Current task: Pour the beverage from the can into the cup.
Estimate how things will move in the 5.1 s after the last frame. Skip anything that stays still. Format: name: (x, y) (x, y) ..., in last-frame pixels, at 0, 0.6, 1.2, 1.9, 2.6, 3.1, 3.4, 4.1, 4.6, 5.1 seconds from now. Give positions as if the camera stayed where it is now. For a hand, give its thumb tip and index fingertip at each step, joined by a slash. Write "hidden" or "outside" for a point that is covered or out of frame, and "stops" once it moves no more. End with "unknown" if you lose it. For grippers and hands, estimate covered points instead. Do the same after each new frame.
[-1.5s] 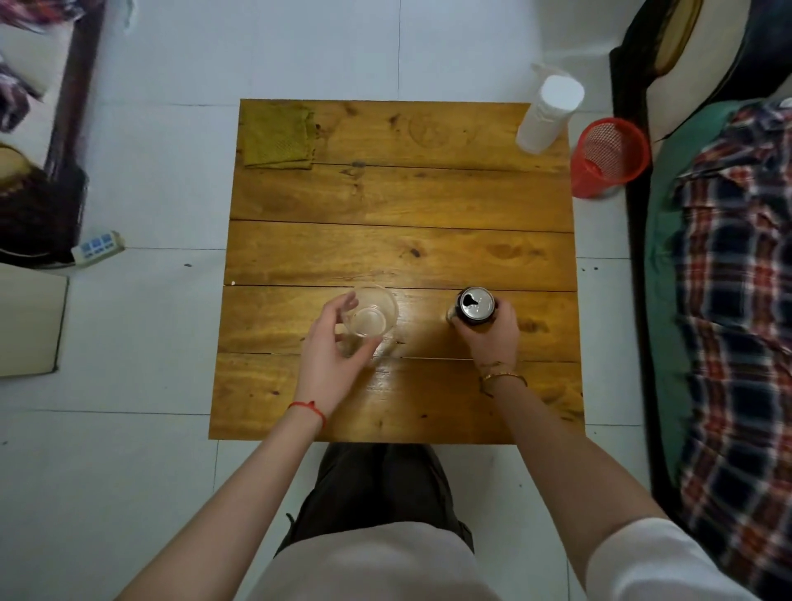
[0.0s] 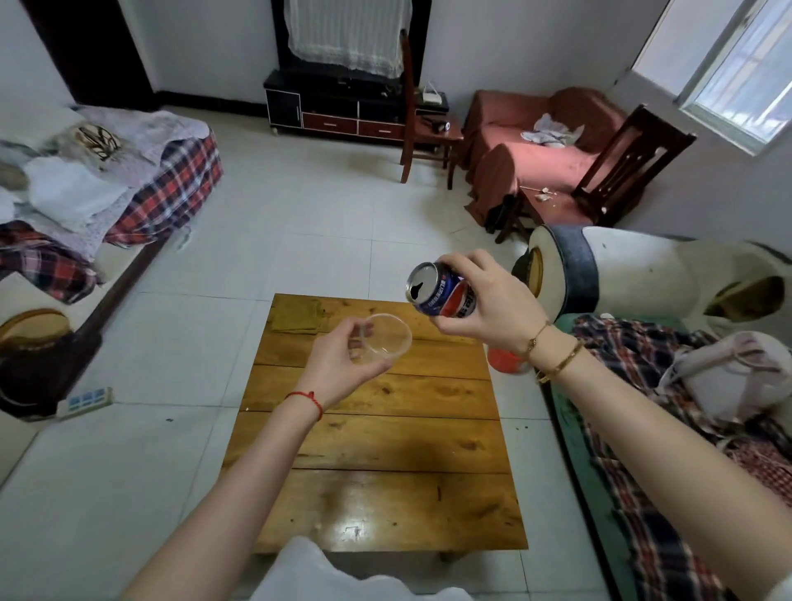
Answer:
clear plastic cup: (381, 338) (384, 337) (380, 331) (371, 329) (369, 332) stops
blue Pepsi can: (441, 291) (439, 283) (440, 276) (432, 278) (428, 278) (430, 282) stops
left hand: (393, 362)/(374, 323) (397, 359)/(375, 322) (393, 353)/(369, 316) (384, 349)/(361, 313) (382, 351)/(358, 315) (382, 353)/(358, 319) stops
right hand: (431, 318)/(438, 263) (438, 311)/(433, 256) (441, 304)/(435, 248) (433, 305)/(426, 249) (430, 304)/(423, 249) (430, 305)/(426, 253) stops

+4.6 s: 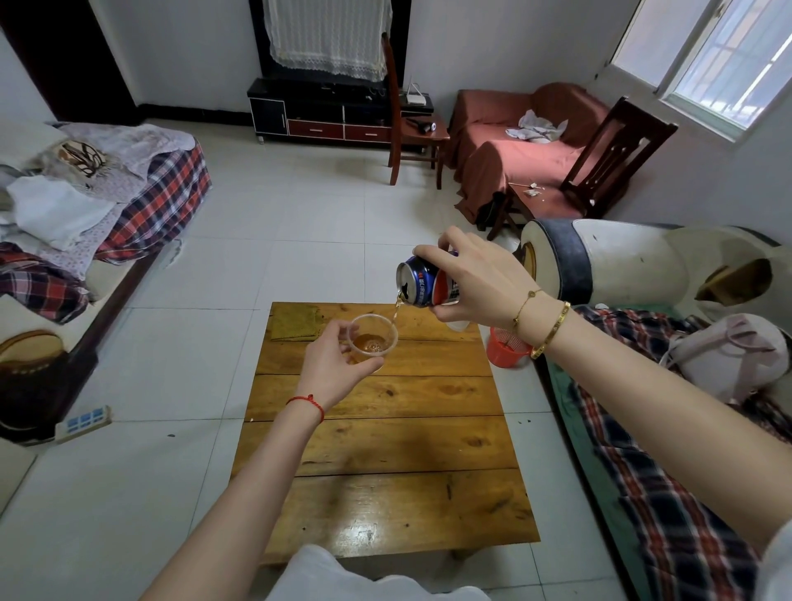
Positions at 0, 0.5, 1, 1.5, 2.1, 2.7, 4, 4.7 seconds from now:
clear plastic cup: (369, 338) (370, 339) (373, 340) (373, 339) (375, 339) (379, 339) (377, 338) (329, 385)
blue Pepsi can: (428, 283) (428, 286) (428, 289) (432, 289) (428, 289) (431, 292) (430, 296) (429, 351)
left hand: (383, 357)/(357, 324) (385, 360)/(358, 325) (389, 362)/(361, 327) (387, 361)/(360, 326) (391, 361)/(362, 326) (395, 362)/(367, 327) (395, 358)/(366, 328) (352, 390)/(324, 371)
right hand: (435, 305)/(424, 253) (437, 309)/(424, 257) (437, 313)/(425, 262) (439, 313)/(428, 260) (437, 314)/(425, 259) (441, 315)/(426, 263) (424, 321)/(426, 269) (415, 360)/(433, 333)

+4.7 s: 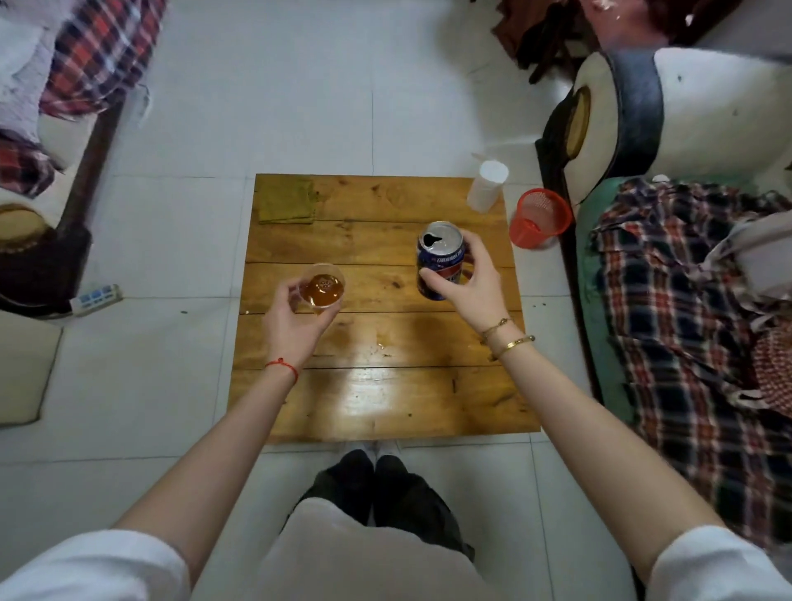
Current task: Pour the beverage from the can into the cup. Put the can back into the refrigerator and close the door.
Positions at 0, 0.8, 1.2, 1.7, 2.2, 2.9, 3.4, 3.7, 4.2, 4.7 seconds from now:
clear plastic cup: (322, 288) (333, 337) (335, 338) (339, 337) (340, 338) (340, 338) (340, 338) (340, 338) (340, 338) hidden
blue Pepsi can: (441, 259) (427, 319) (429, 321) (430, 315) (414, 329) (375, 355) (318, 512) outside outside outside
left hand: (342, 304)/(308, 279) (352, 345)/(328, 327) (352, 350)/(330, 329) (342, 340)/(337, 327) (388, 328)/(400, 340) (350, 355)/(367, 367) (289, 531)/(316, 504) outside outside outside
right hand: (422, 272)/(448, 233) (415, 330)/(435, 309) (417, 331)/(436, 311) (416, 327)/(438, 302) (400, 346)/(426, 308) (403, 355)/(391, 327) (344, 517)/(313, 489) outside outside unknown

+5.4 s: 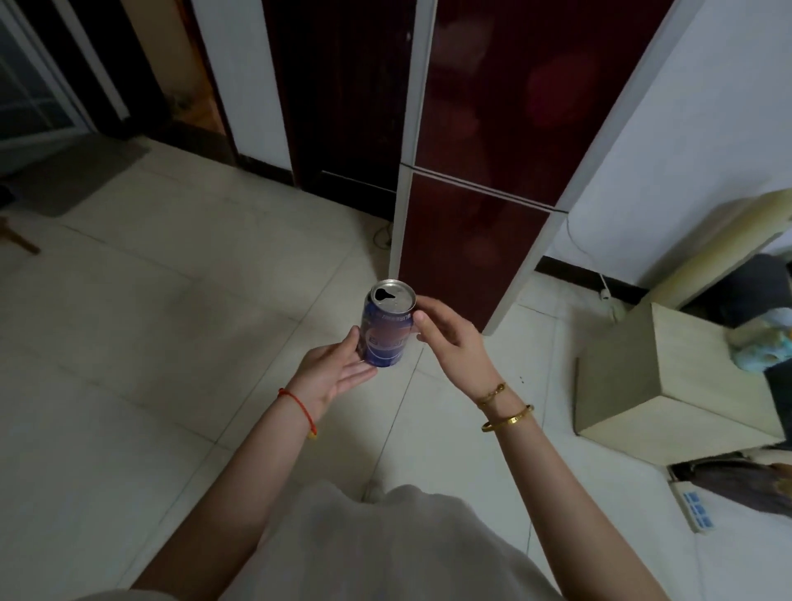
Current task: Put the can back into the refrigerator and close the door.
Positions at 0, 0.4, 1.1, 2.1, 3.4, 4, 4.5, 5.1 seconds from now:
blue Pepsi can: (387, 323) (359, 224) (295, 99) (338, 21) (341, 3) (363, 17) (402, 22) (483, 52)
dark red upper refrigerator door: (520, 97) (520, 97) (520, 97) (520, 97) (578, 53) (592, 98) (656, 119) (731, 125)
left hand: (361, 327)/(370, 342) (339, 246)/(348, 261) (292, 140)/(298, 137) (349, 68)/(343, 54) (356, 67)/(361, 48) (378, 92)/(396, 72) (421, 113)/(438, 81) (490, 150)/(513, 120)
right hand: (416, 315)/(407, 300) (383, 225)/(377, 219) (322, 115)/(323, 114) (364, 39)/(367, 40) (400, 57)/(404, 50) (414, 83)/(420, 80) (477, 105)/(487, 100) (677, 130)/(707, 133)

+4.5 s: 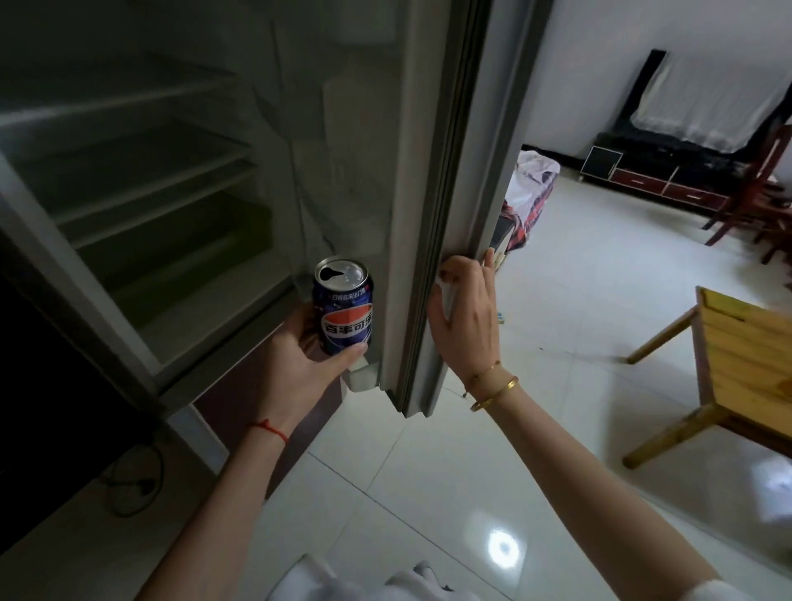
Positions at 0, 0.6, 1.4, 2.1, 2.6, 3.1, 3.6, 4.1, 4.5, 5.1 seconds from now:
blue Pepsi can: (343, 306) (518, 249) (536, 109) (515, 118) (513, 125) (525, 129) (525, 129) (525, 129) (525, 129) hidden
dark red upper refrigerator door: (402, 174) (428, 145) (428, 121) (426, 111) (425, 109) (430, 113) (452, 117) (473, 136) (469, 157) (409, 144)
left hand: (362, 352)/(338, 307) (490, 303)/(464, 265) (497, 171)/(474, 137) (488, 174)/(485, 147) (488, 172)/(476, 157) (489, 182)/(466, 149) (520, 263)/(507, 226) (512, 298)/(487, 259) (485, 319)/(445, 286) (393, 339)/(332, 320)
right hand: (443, 285)/(445, 273) (574, 187)/(568, 176) (578, 171)/(562, 183) (578, 166)/(567, 178) (577, 164)/(563, 174) (579, 165)/(562, 174) (576, 180)/(568, 189) (558, 205)/(552, 197) (530, 230)/(518, 223) (385, 259)/(383, 198)

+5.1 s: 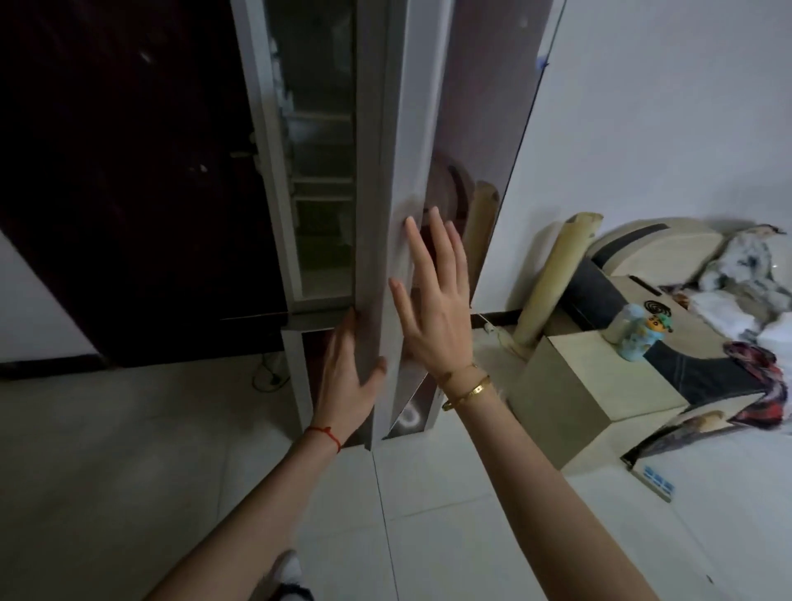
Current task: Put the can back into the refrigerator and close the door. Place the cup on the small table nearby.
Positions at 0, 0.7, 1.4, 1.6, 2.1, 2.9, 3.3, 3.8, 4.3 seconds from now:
dark red upper refrigerator door: (458, 186) (363, 107) (331, 85) (330, 85) (325, 88) (335, 149) (335, 149) (335, 149) hidden
left hand: (390, 354)/(354, 307) (297, 287)/(277, 252) (269, 249)/(255, 217) (270, 249)/(253, 216) (264, 250)/(250, 218) (280, 264)/(291, 242) (358, 308)/(376, 291) (479, 467)/(509, 450) outside
right hand: (393, 274)/(416, 223) (278, 197)/(285, 149) (262, 170)/(267, 128) (258, 166)/(264, 126) (256, 162)/(266, 123) (342, 253)/(364, 230) (424, 330)/(450, 319) outside outside

